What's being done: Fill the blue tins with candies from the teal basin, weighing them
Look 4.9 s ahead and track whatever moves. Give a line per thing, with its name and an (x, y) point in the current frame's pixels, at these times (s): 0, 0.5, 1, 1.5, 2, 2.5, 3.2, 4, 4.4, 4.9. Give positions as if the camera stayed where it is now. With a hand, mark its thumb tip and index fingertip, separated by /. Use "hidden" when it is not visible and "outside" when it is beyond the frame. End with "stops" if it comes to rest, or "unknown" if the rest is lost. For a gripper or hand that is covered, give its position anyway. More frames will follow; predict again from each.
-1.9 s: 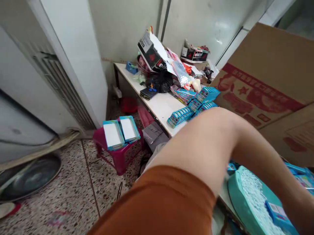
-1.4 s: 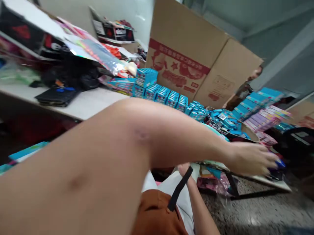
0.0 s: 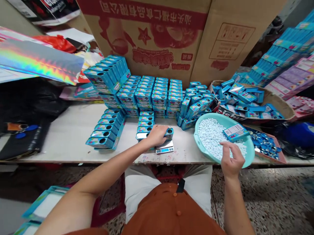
handful of white candies: hidden hidden hidden hidden hidden (201, 126) (174, 120) hidden hidden hidden
left hand: (167, 138)/(169, 130) (161, 159)/(159, 158) (159, 165)/(156, 162) (163, 163)/(161, 163) (159, 163)/(159, 163) (135, 151)/(134, 149) (135, 149)/(134, 147) (136, 149)/(135, 148) stops
right hand: (225, 146)/(220, 144) (197, 147)/(193, 145) (186, 150)/(184, 151) (204, 136)/(207, 133) (205, 132)/(209, 140) (199, 115)/(201, 121) (177, 107)/(175, 116) (183, 105)/(181, 115) (180, 108)/(178, 117) (176, 109)/(175, 118)

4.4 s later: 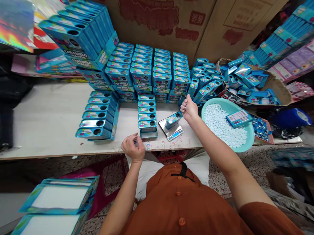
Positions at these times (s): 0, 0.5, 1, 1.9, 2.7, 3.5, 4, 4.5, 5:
blue candy tin: (173, 120) (173, 120) (173, 120) (173, 120) (173, 120) (173, 120) (173, 120) (175, 120) (149, 136)
left hand: (139, 138)/(138, 137) (139, 138)/(138, 137) (139, 138)/(138, 137) (139, 138)/(139, 138) (139, 138)/(139, 138) (138, 137)/(136, 136) (179, 116)/(176, 107) (179, 123)/(175, 115) (151, 141)/(154, 132)
right hand: (188, 92)/(186, 102) (185, 93)/(183, 103) (185, 92)/(183, 104) (186, 91)/(184, 103) (184, 92)/(182, 103) (233, 117)/(228, 128) (224, 127)/(221, 136) stops

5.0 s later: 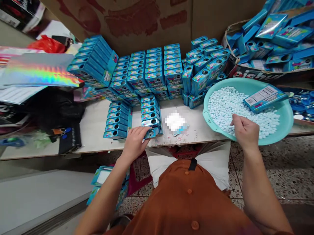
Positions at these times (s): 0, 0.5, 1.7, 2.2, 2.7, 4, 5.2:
blue candy tin: (150, 133) (154, 130) (154, 130) (154, 130) (154, 130) (139, 141) (125, 133)
blue display tray with a row of tins: (151, 115) (151, 115) (151, 115) (151, 115) (151, 115) (137, 129) (127, 121)
left hand: (150, 137)/(152, 129) (153, 133)/(157, 122) (162, 140)/(155, 118) (153, 134)/(137, 123) (154, 125)/(133, 115) (147, 143)/(129, 143) (124, 155)/(100, 160)
right hand: (234, 116)/(231, 126) (234, 117)/(232, 125) (234, 117)/(233, 127) (224, 118)/(226, 121) (223, 122)/(222, 121) (135, 128)/(140, 119) (140, 119)/(143, 112)

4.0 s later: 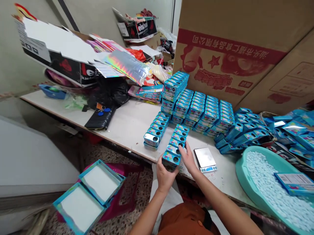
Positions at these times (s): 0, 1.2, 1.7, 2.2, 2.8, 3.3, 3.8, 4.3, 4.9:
blue candy tin: (171, 159) (166, 143) stops
blue display tray with a row of tins: (176, 146) (170, 133) stops
empty blue display tray with white inside: (80, 208) (80, 208) (76, 215) (122, 163) (194, 154) (186, 151) (184, 146) stops
blue candy tin: hidden hidden hidden hidden (264, 143) (245, 137) (247, 145) (210, 152) (209, 153)
left hand: (176, 165)/(162, 155) (151, 165)/(131, 158) (77, 225)/outside (135, 182)/(131, 191) (184, 156)/(186, 144) (179, 151)/(181, 146) (180, 151)/(183, 147) (185, 153)/(187, 145) (188, 165)/(188, 157)
right hand: (180, 146)/(182, 139) (188, 141)/(188, 135) (230, 161)/(228, 155) (200, 167)/(214, 154) (269, 175)/(275, 165) (248, 139)/(242, 132) (249, 147)/(244, 138) (211, 156)/(208, 149) (234, 168)/(228, 161)

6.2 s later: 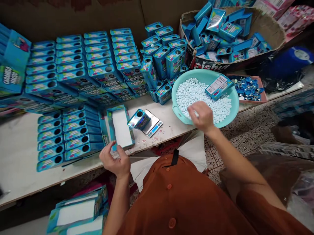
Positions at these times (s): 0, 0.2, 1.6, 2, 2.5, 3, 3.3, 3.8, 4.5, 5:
handful of white candies: hidden hidden (187, 93) (141, 102) (136, 104) hidden hidden hidden hidden hidden
left hand: (120, 147)/(115, 142) (116, 154)/(111, 149) (123, 143)/(118, 138) (123, 149)/(116, 146) stops
right hand: (187, 114)/(186, 115) (187, 106)/(190, 104) (183, 73)/(190, 89) (135, 82)/(139, 96) (126, 81)/(135, 97) (126, 85)/(136, 99) (128, 84)/(138, 99) (128, 85)/(137, 100) (125, 90)/(134, 104) (127, 92)/(134, 106)

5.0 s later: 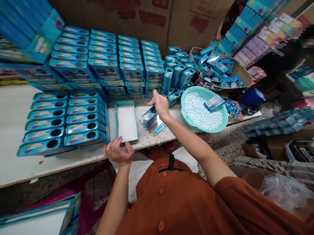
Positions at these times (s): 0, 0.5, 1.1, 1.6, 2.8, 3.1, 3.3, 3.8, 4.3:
handful of white candies: hidden hidden hidden hidden hidden hidden (205, 109) (184, 97) (159, 102)
left hand: (128, 143)/(122, 139) (123, 140)/(117, 135) (146, 122)/(143, 117) (149, 121)/(146, 120) (126, 141)/(121, 134) (125, 140)/(120, 134) (126, 139)/(121, 132) (128, 139)/(124, 133) (127, 140)/(123, 134)
right hand: (154, 88)/(154, 102) (172, 89)/(170, 101) (163, 104)/(158, 104) (152, 109)/(144, 110) (191, 115)/(194, 117) (194, 107)/(197, 115) (202, 97)/(203, 107) (187, 84)/(186, 92) (158, 87)/(159, 95)

